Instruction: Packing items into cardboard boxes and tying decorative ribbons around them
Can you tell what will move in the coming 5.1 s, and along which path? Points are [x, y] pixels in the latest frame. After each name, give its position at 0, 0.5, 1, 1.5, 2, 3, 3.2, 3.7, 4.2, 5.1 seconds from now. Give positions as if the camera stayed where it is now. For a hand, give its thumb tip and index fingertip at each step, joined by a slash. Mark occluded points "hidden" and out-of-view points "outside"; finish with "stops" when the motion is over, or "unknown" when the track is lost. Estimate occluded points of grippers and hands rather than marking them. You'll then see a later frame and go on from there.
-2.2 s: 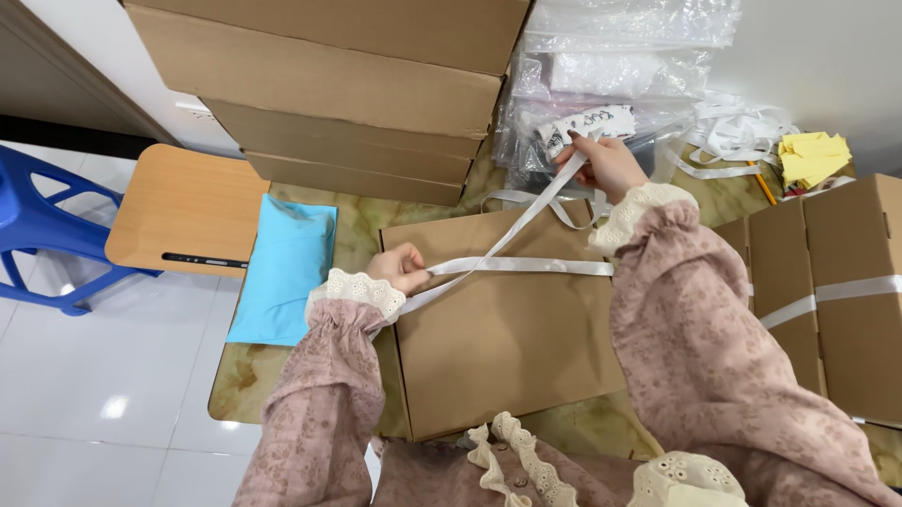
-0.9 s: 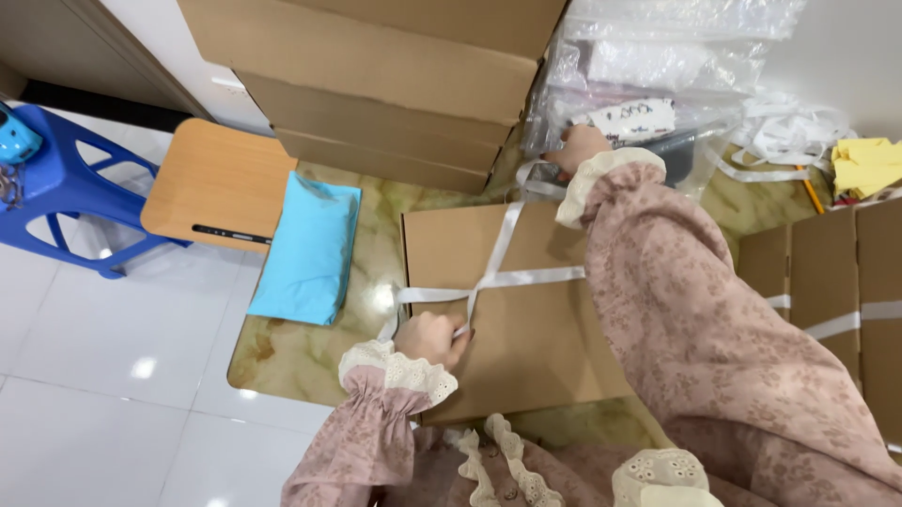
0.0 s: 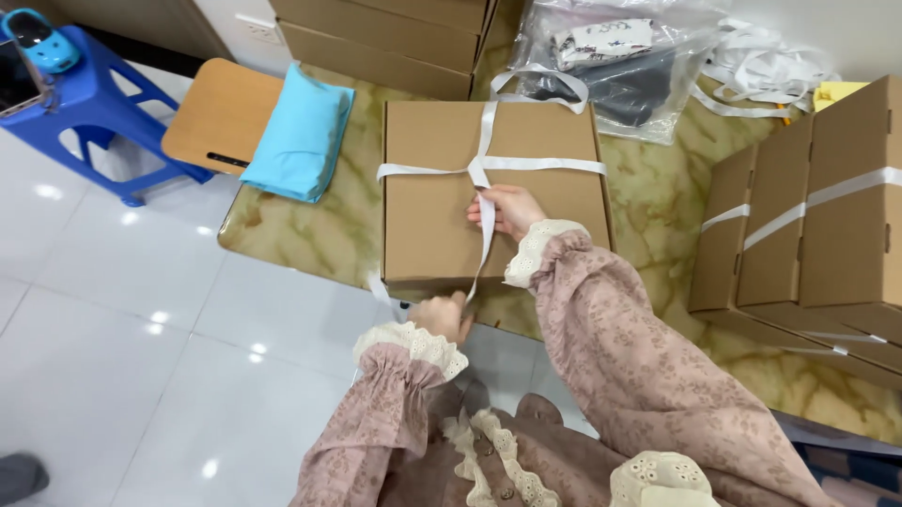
white satin ribbon: [479, 169] [481, 170] [490, 170] [500, 138] [527, 126] [538, 114] [531, 113] [529, 119] [527, 111] [515, 108]
left hand: [469, 322]/[458, 310] [444, 320]/[441, 307] [463, 151]/[453, 164] [507, 136]/[500, 144] [529, 124]/[526, 136] [544, 128]/[530, 130] [524, 118]/[516, 122] [513, 123]/[503, 126] [510, 123]/[499, 127] [507, 125]/[496, 133]
right hand: [479, 190]/[475, 199] [483, 203]/[481, 212] [484, 197]/[481, 200] [474, 129]/[466, 142] [466, 103]/[465, 123] [473, 74]/[466, 89] [471, 75]/[464, 89] [469, 60]/[459, 77] [467, 32]/[456, 46] [429, 2]/[423, 24]

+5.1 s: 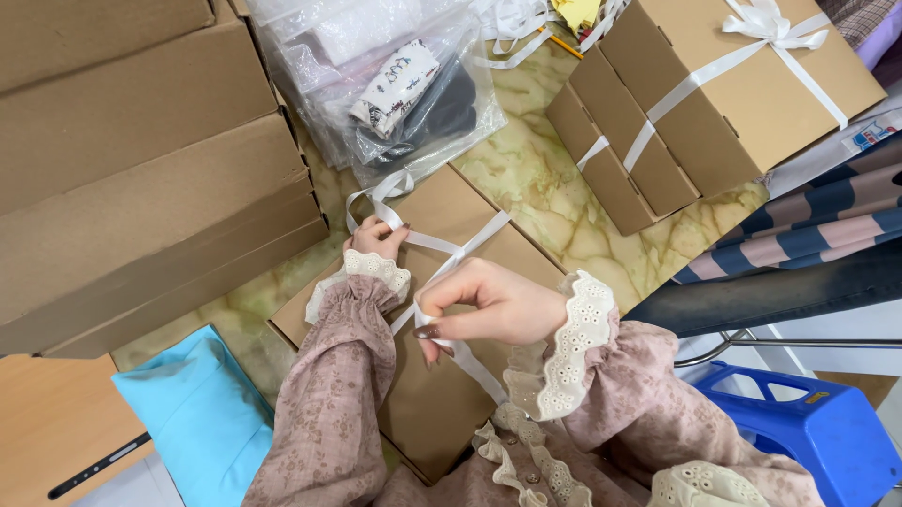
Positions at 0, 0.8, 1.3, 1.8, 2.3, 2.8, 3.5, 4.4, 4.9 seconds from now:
flat brown cardboard box: [434, 318] [434, 318] [434, 318] [452, 314] [511, 292] [517, 295] [518, 293] [525, 290] [525, 290]
white satin ribbon: [458, 253] [464, 291] [460, 287] [457, 283] [497, 264] [506, 271] [510, 265] [520, 262] [520, 262]
left hand: [407, 230]/[400, 241] [380, 220]/[379, 222] [363, 210]/[359, 218] [359, 224]/[355, 226] [392, 241]/[396, 248] [399, 244]/[394, 252] [417, 252]/[396, 266] [448, 235]/[430, 249] [448, 234]/[433, 249]
right hand: [420, 334]/[437, 360] [582, 361]/[594, 381] [591, 380]/[594, 393] [555, 346]/[551, 352] [600, 293]/[602, 295] [631, 305]/[632, 310] [627, 295]/[631, 291] [614, 293]/[612, 309] [612, 289]/[613, 305]

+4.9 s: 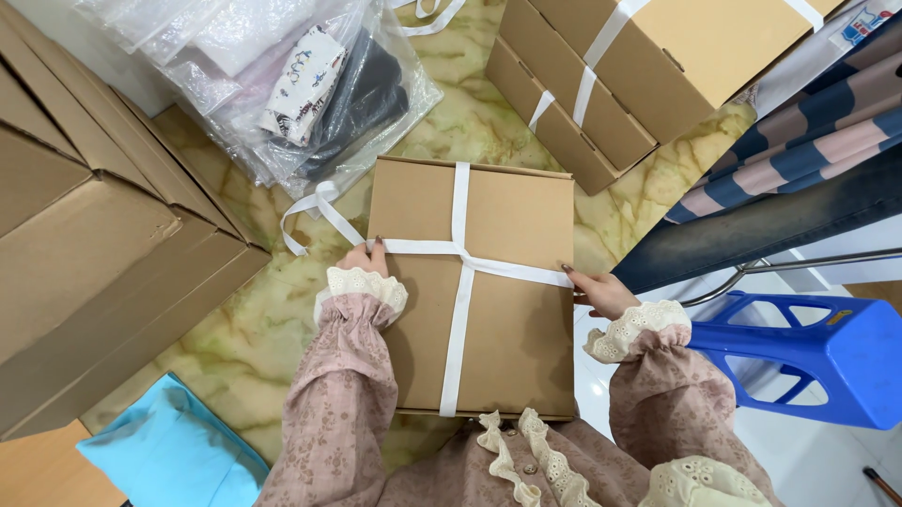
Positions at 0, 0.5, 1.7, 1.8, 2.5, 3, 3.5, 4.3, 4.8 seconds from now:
flat brown cardboard box: [472, 284] [472, 286] [485, 173] [481, 198] [494, 331] [465, 308] stops
white satin ribbon: [464, 255] [465, 257] [477, 216] [468, 226] [472, 338] [446, 311] [446, 312] [448, 325] [436, 350]
left hand: [382, 240]/[375, 256] [386, 233]/[378, 260] [262, 225]/[283, 189] [266, 228]/[283, 193] [303, 351]/[297, 291] [357, 368]/[336, 332] [348, 350]/[340, 328] [332, 319]/[335, 298] [290, 309]/[300, 283]
right hand: [562, 269]/[572, 281] [558, 255]/[570, 272] [668, 210]/[621, 180] [659, 240]/[623, 218] [649, 256]/[641, 221] [589, 286]/[586, 261] [581, 264]/[585, 253] [605, 232]/[601, 214] [620, 184]/[596, 164]

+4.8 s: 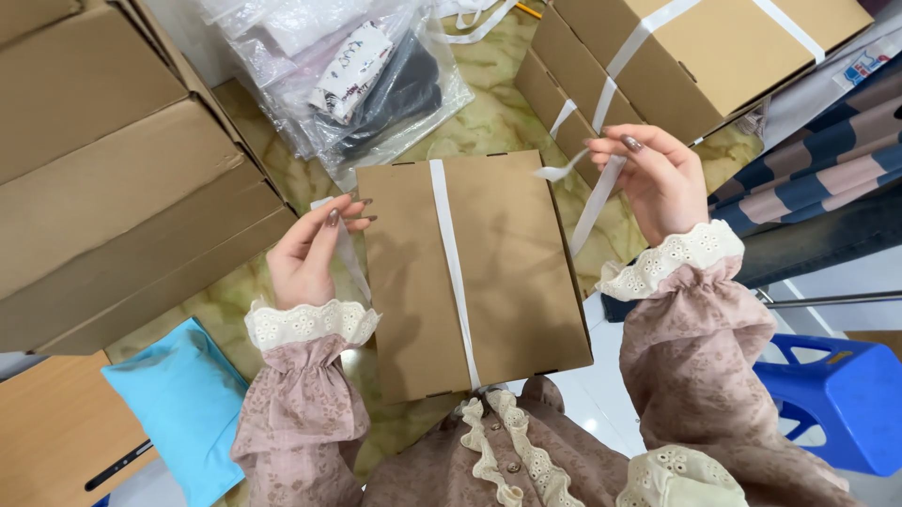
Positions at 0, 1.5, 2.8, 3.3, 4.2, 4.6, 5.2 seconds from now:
white satin ribbon: [455, 275] [450, 288] [345, 194] [426, 219] [451, 249] [449, 270] [449, 274]
left hand: [335, 218]/[345, 198] [275, 191]/[271, 150] [330, 255]/[337, 235] [403, 240]/[406, 258] [424, 274]/[427, 283] [430, 286]/[432, 291] [409, 297]/[413, 300]
right hand: [629, 142]/[609, 127] [381, 255]/[361, 223] [334, 185]/[342, 222] [451, 144]/[471, 178] [487, 221]/[489, 224] [438, 251]/[414, 249] [460, 276]/[458, 279]

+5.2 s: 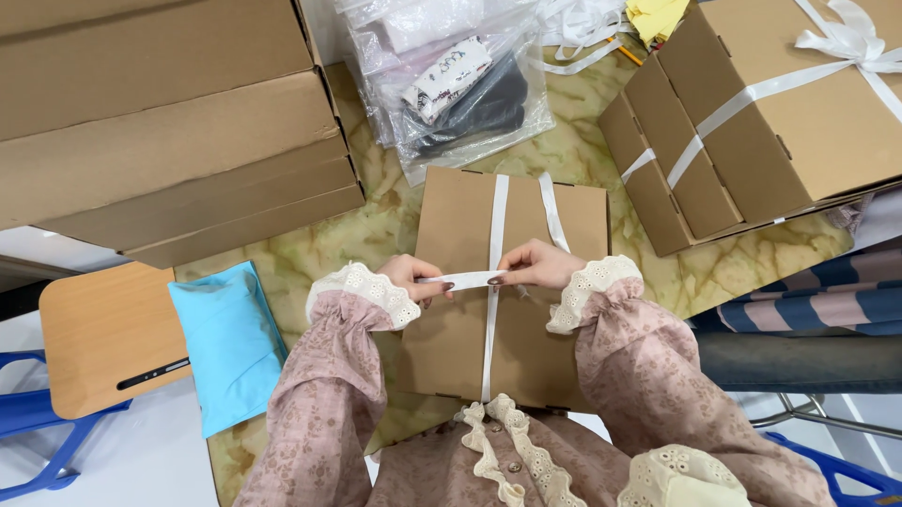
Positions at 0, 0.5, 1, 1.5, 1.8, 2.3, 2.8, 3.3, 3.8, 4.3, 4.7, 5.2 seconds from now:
white satin ribbon: [486, 279] [490, 285] [490, 283] [492, 284] [491, 285] [489, 283] [493, 283] [499, 289] [504, 292] [504, 295] [504, 294] [521, 287]
left hand: [443, 290]/[446, 294] [470, 296]/[467, 302] [475, 295]/[472, 301] [466, 298]/[461, 302] [474, 297]/[471, 298] [473, 291]/[472, 297] [488, 296]/[486, 299] [501, 295]/[490, 306] [507, 294]/[492, 310] [506, 291]/[494, 309] [486, 284]/[483, 284] [516, 282]/[516, 264]
right hand: [496, 284]/[493, 286] [494, 290]/[490, 291] [488, 285]/[485, 285] [494, 283]/[502, 286] [494, 288]/[497, 288] [497, 285]/[494, 287] [500, 282]/[499, 283] [514, 279]/[509, 277] [521, 287]/[512, 285] [525, 293]/[522, 300] [594, 285]/[589, 290] [677, 288]/[671, 294]

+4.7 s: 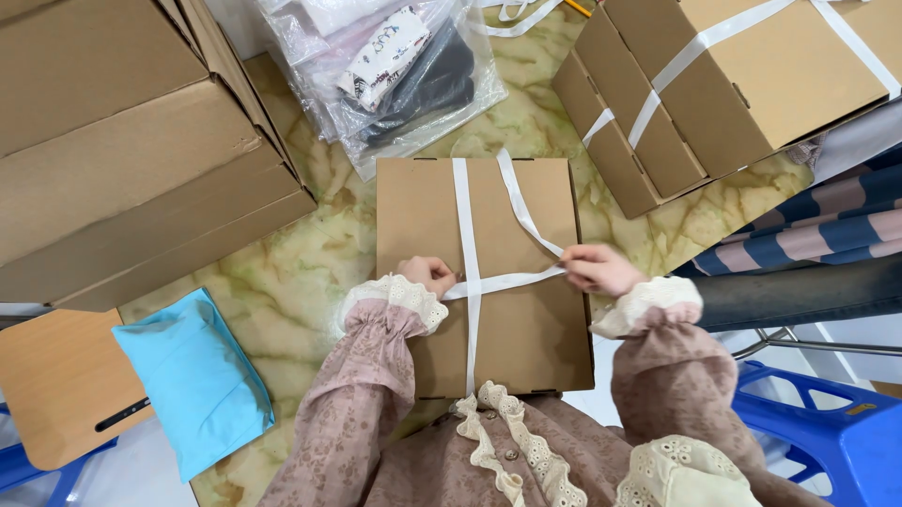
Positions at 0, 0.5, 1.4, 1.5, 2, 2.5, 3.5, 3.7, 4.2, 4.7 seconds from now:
left hand: [455, 280]/[452, 279] [485, 276]/[482, 257] [466, 257]/[451, 247] [459, 255]/[446, 255] [468, 253]/[456, 261] [477, 252]/[460, 248] [467, 246]/[462, 253] [467, 245]/[461, 254] [452, 220]/[442, 236] [470, 229]/[469, 240]
right hand: [565, 266]/[560, 272] [647, 259]/[641, 265] [633, 251]/[633, 249] [608, 226]/[611, 221] [514, 201]/[517, 202] [536, 134]/[530, 152] [535, 176]/[532, 194] [552, 161]/[547, 165] [534, 188]/[522, 184] [493, 223]/[486, 221]

